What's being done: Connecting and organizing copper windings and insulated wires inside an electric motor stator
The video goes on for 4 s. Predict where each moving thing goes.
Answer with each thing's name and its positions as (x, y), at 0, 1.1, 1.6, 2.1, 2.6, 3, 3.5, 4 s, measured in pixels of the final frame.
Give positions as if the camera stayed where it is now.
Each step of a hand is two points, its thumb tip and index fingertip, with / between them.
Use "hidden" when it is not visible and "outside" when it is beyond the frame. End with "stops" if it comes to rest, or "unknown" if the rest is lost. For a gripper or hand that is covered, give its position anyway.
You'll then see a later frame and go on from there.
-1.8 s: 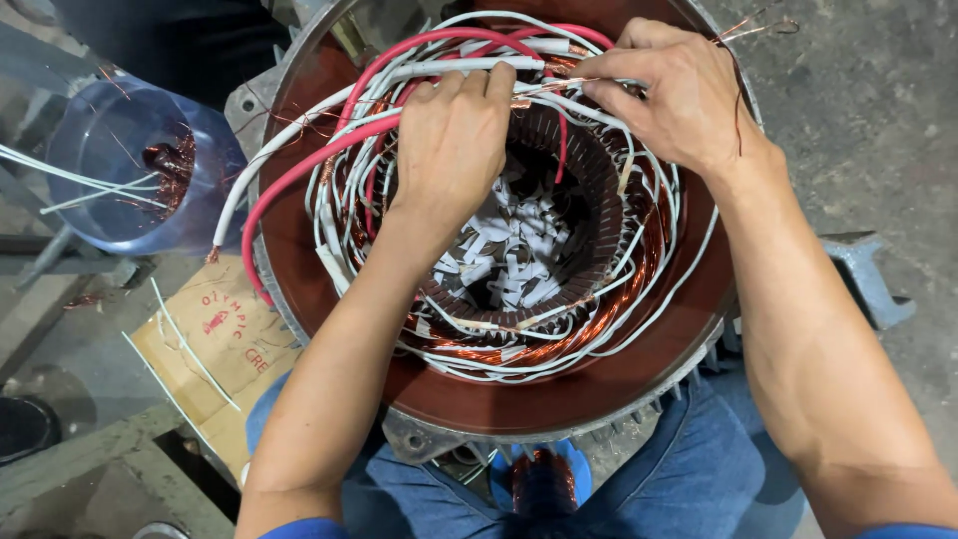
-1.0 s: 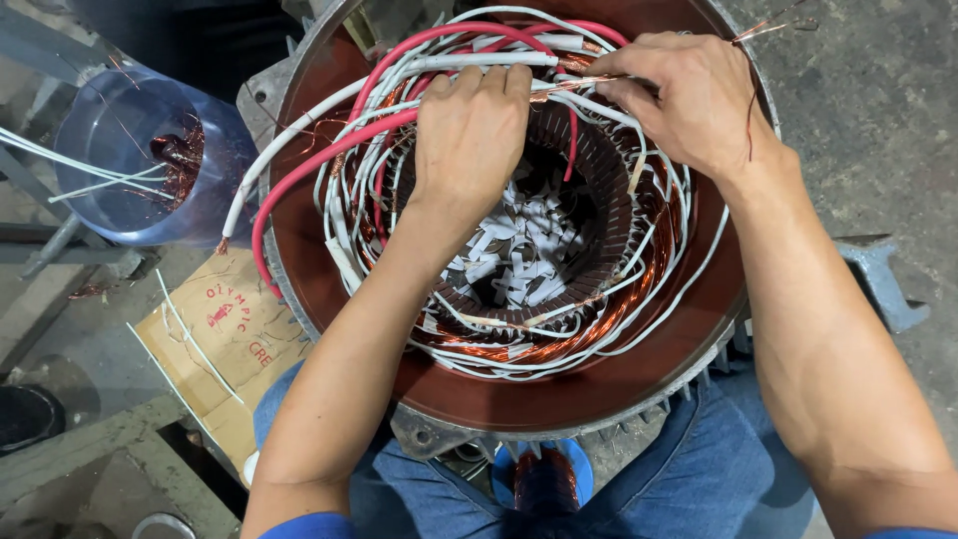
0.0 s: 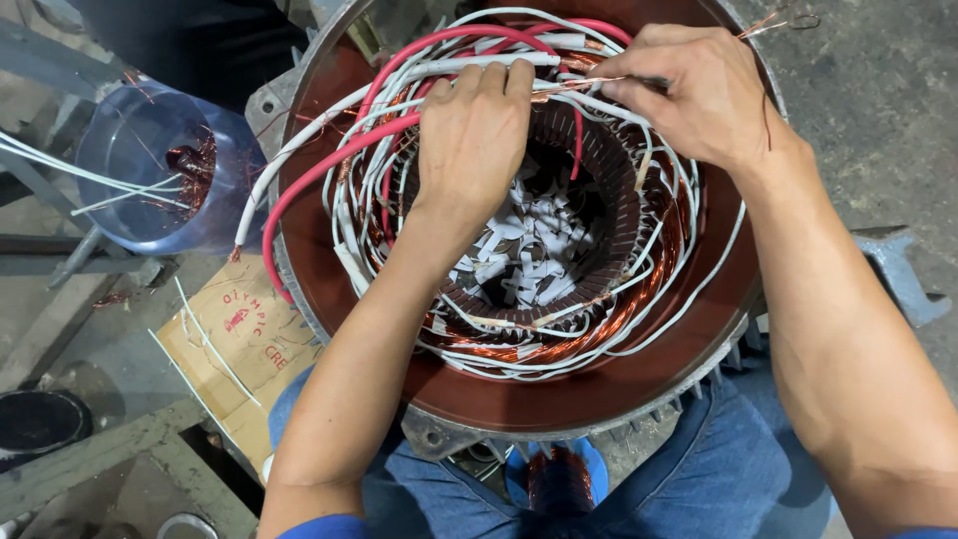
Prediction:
bunch of thin copper winding lead wires: (591, 81) (615, 64) (601, 68) (600, 67) (601, 70) (600, 71) (604, 60) (600, 51)
left hand: (500, 97)/(512, 80) (576, 76)/(550, 83) (566, 84)/(572, 69) (558, 69)/(550, 85) (546, 76)/(556, 74) (545, 80)/(554, 82) (556, 69)/(569, 57) (556, 66)/(570, 52)
right hand: (601, 84)/(593, 72) (602, 67)/(590, 52) (597, 72)/(598, 61) (603, 71)/(600, 64) (597, 76)/(600, 64) (599, 75)/(597, 70) (607, 61)/(601, 54) (625, 57)/(599, 61)

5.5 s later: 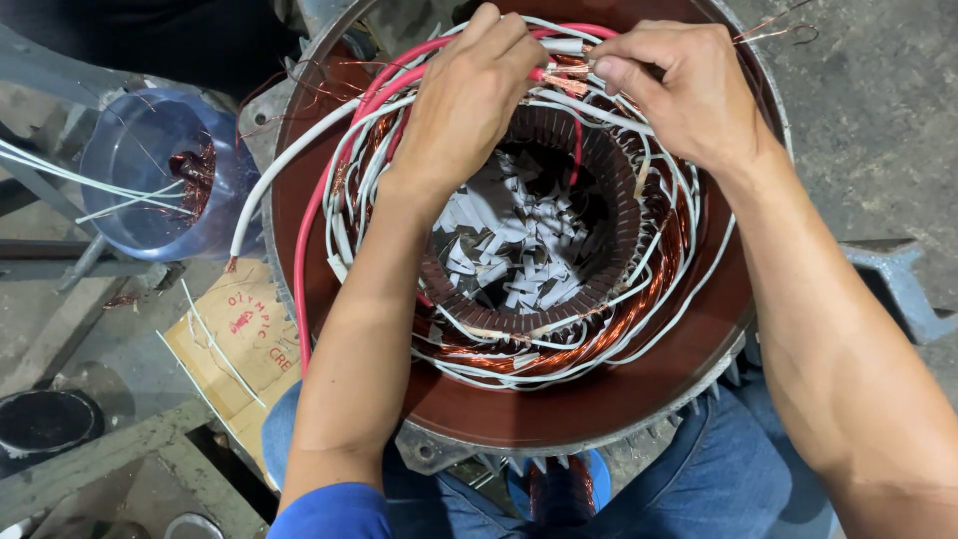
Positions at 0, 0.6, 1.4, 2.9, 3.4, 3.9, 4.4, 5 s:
left hand: (537, 62)/(526, 66) (537, 67)/(550, 53) (555, 54)/(555, 59) (527, 43)/(526, 29) (520, 69)/(534, 30) (515, 63)/(510, 59) (518, 70)/(514, 58) (556, 62)/(564, 25)
right hand: (592, 64)/(588, 63) (602, 59)/(596, 58) (596, 61)/(594, 63) (608, 60)/(601, 50) (606, 58)/(600, 46) (606, 60)/(601, 55) stops

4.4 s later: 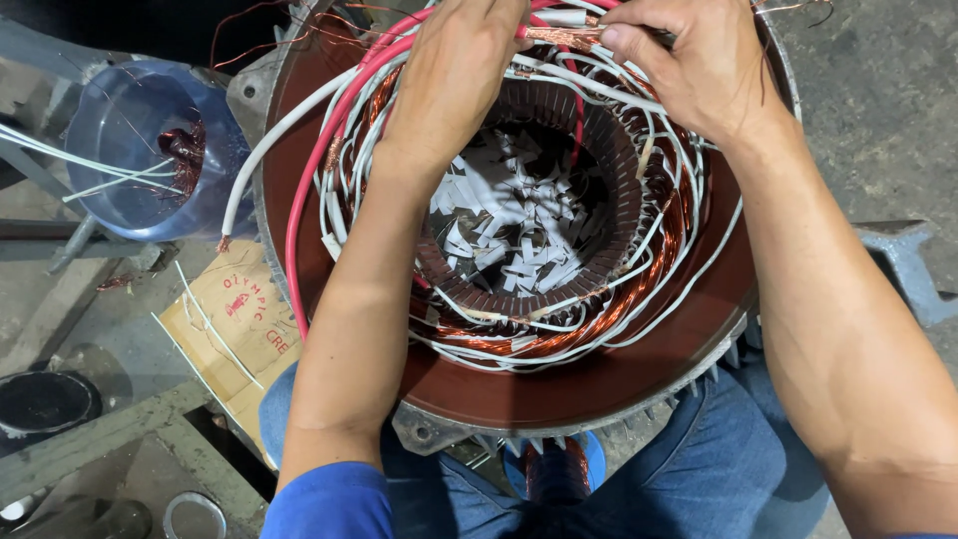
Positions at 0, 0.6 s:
left hand: (517, 39)/(513, 26) (557, 29)/outside

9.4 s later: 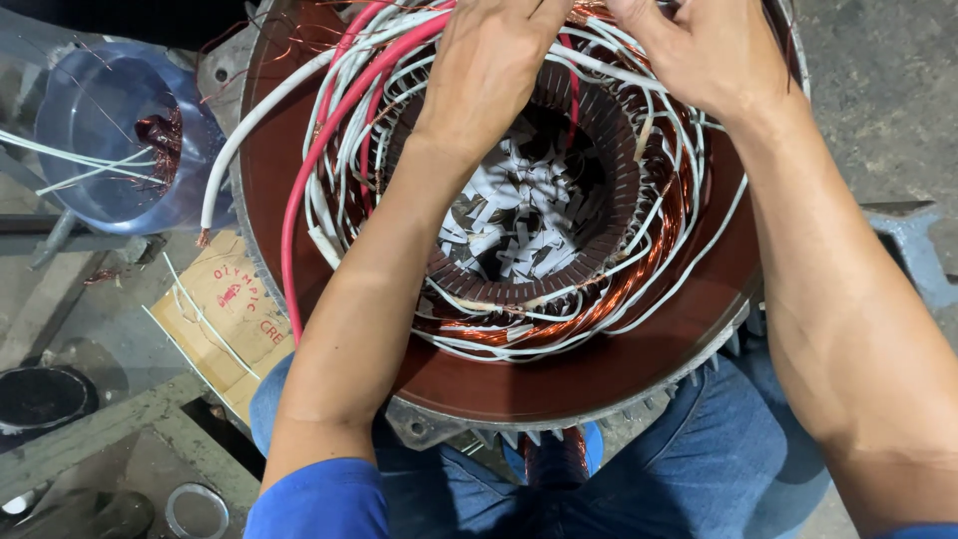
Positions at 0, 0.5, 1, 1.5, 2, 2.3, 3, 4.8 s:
thick red insulated cable with stripped end: (326, 132) (329, 127) (332, 125) (380, 233) (365, 131) (364, 129) (377, 123) (375, 126)
bunch of thin copper winding lead wires: hidden hidden (583, 11) (578, 19) (583, 22) (588, 32) (603, 30) (655, 34)
left hand: (522, 31)/outside (547, 34)/outside (521, 31)/(559, 3) (570, 19)/(546, 48) (540, 36)/(543, 39) (547, 45)/(554, 35) (560, 30)/(545, 35) (524, 44)/(544, 44)

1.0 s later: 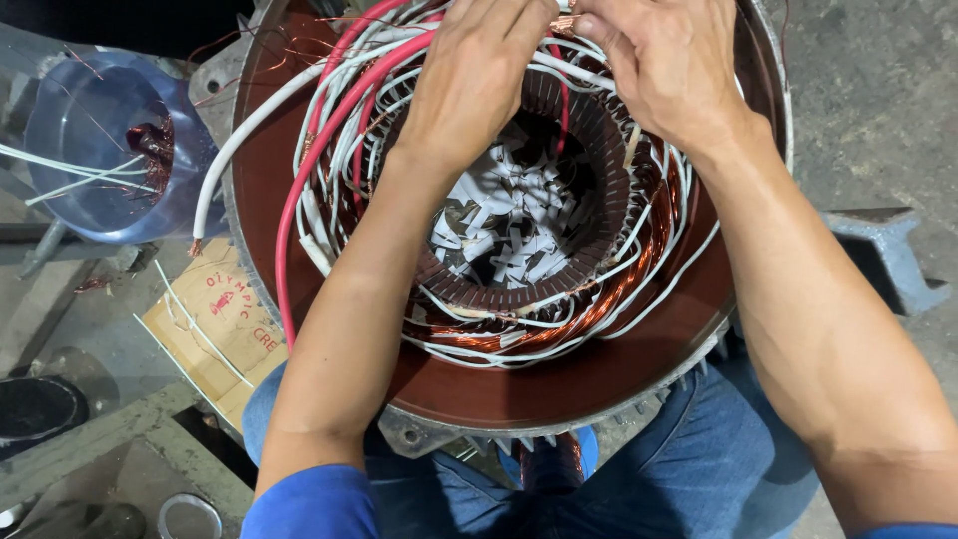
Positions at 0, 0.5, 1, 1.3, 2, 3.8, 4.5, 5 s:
thick red insulated cable with stripped end: (325, 135) (374, 240) (358, 140) (357, 138) (370, 132) (368, 136) (378, 120) (373, 134)
bunch of thin copper winding lead wires: (572, 22) (567, 30) (572, 33) (578, 43) (592, 41) (642, 46) (628, 27) (630, 21)
left hand: (511, 43)/(548, 16) (559, 30)/(537, 58) (530, 47)/(533, 50) (537, 55)/(544, 46) (549, 42)/(534, 46) (514, 55)/(534, 55) (524, 51)/(537, 50) (526, 50)/(540, 46)
right hand: (588, 11)/(589, 17) (571, 21)/(571, 11) (572, 25)/(571, 22) (555, 82)/(567, 20) (568, 54)/(569, 14) unknown

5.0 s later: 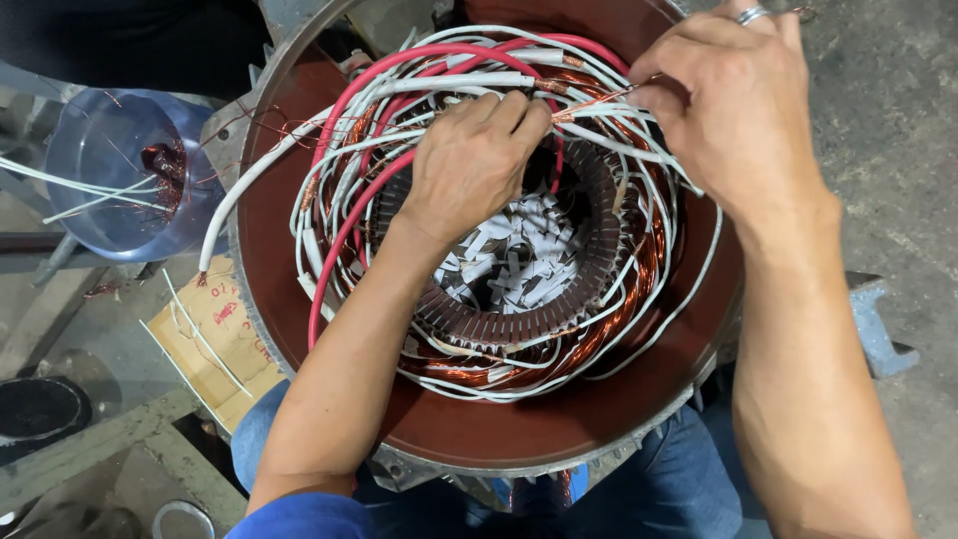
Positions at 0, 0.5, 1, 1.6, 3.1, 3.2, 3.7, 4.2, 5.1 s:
bunch of thin copper winding lead wires: (614, 96) (634, 95) (634, 95) (595, 102) (558, 105) (552, 101) (586, 96) (585, 81) (543, 113)
left hand: (516, 116)/(530, 113) (515, 122)/(532, 110) (509, 117)/(526, 113) (513, 119)/(519, 117) (524, 110)/(517, 119) (532, 110)/(517, 117) (516, 109)/(515, 117) (528, 111)/(514, 125) (524, 107)/(511, 114)
right hand: (635, 89)/(635, 71) outside/(857, 8) (758, 34)/(752, 33) (615, 98)/(616, 91) (557, 115)/(546, 103) (553, 109)/(546, 104) (598, 95)/(594, 92) (603, 59)/(578, 64) (559, 110)/(543, 101)

